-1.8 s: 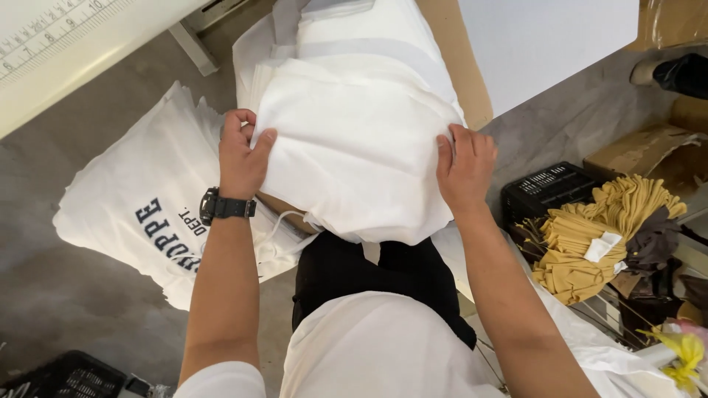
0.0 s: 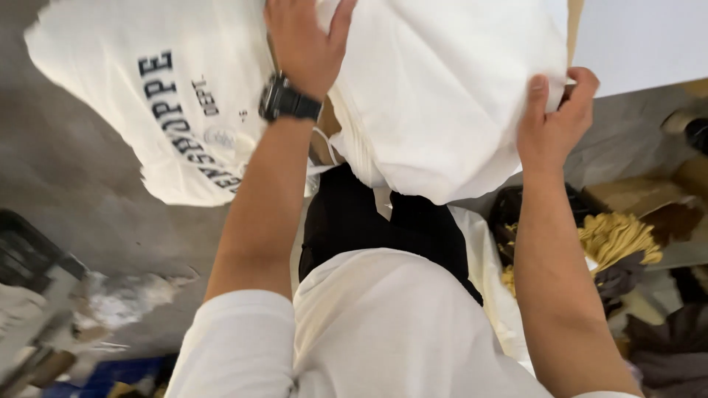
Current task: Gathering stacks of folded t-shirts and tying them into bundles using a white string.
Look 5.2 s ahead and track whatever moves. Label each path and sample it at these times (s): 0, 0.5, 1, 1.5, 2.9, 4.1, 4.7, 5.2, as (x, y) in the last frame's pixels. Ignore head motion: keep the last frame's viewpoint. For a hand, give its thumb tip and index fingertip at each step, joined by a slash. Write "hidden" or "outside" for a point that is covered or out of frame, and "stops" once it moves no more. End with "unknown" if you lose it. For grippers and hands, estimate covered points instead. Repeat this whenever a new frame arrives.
stack of white fabric panels: (442, 88) (463, 113) (460, 103) (443, 89) (473, 73) (472, 151) (424, 83) (423, 75)
right hand: (540, 83)/(563, 78) (513, 115)/(568, 84) (475, 149)/(485, 119) (487, 98)/(515, 64) (439, 178)/(451, 164) (578, 288)/(586, 237) (446, 193)/(448, 188) (425, 187)/(427, 186)

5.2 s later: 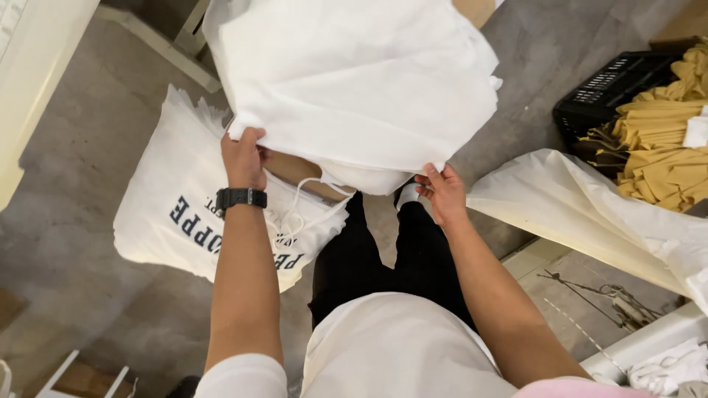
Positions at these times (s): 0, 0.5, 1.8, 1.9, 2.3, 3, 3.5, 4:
stack of white fabric panels: (360, 83) (358, 78) (336, 96) (336, 96) (355, 87) (344, 128) (379, 163) (356, 69)
large white paper sheet: hidden hidden hidden hidden hidden (330, 41) outside outside
left hand: (263, 129)/(255, 125) (380, 79)/(359, 36) (381, 74)/(349, 37) (381, 67)/(343, 41) (357, 45)/outside (346, 79)/(350, 84) (374, 126)/(382, 126) (596, 88)/outside
right hand: (431, 163)/(435, 161) (455, 64)/(469, 50) unknown

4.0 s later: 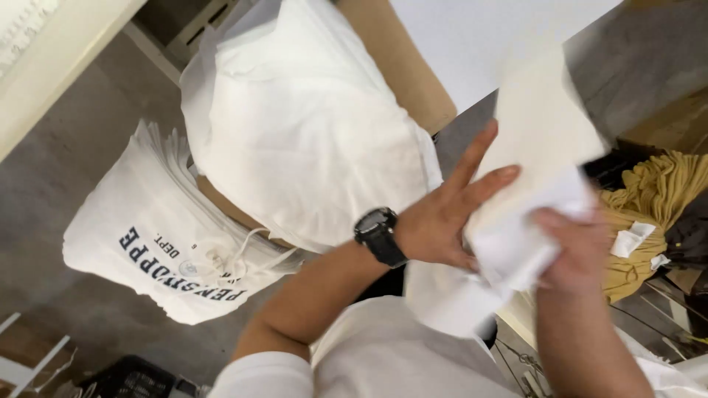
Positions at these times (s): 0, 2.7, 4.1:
stack of white fabric panels: (315, 149) (315, 149) (318, 130)
right hand: (558, 209)/(565, 171) outside (319, 87)/(316, 26)

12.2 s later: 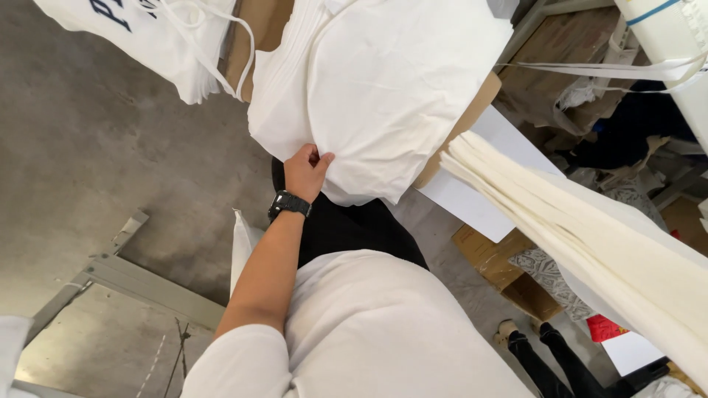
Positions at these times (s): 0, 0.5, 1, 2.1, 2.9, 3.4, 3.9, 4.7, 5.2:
stack of white fabric panels: hidden (582, 259) (414, 102) (387, 97) (366, 98) (342, 120) (336, 139) (281, 115) (368, 57)
creased white paper sheet: hidden hidden hidden hidden hidden (397, 37) (456, 149) (372, 110) (442, 271)
left hand: (332, 153)/(318, 154) (401, 222)/(413, 203) (326, 160)/(324, 139) outside (423, 57)/(457, 16) (455, 46)/(446, 51) (381, 55)/(406, 72) (382, 111)/(363, 102) outside

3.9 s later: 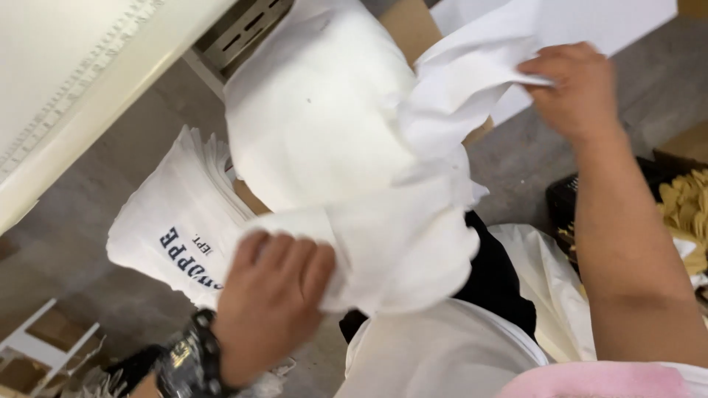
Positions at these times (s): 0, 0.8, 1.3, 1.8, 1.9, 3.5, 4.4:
stack of white fabric panels: (382, 243) (341, 293) (335, 148) (311, 145) stops
creased white paper sheet: (465, 83) (382, 159) (618, 172) (641, 203) outside hidden hidden
left hand: (305, 283)/(324, 267) (339, 326)/(326, 341) (282, 110)/(256, 58) (594, 345)/(700, 243) (670, 332)/outside outside (463, 245)/(440, 225)
right hand: (516, 82)/(517, 70) (423, 187)/(426, 169) (617, 187)/(660, 173) (576, 233)/(600, 216) (626, 260)/(656, 231) outside outside

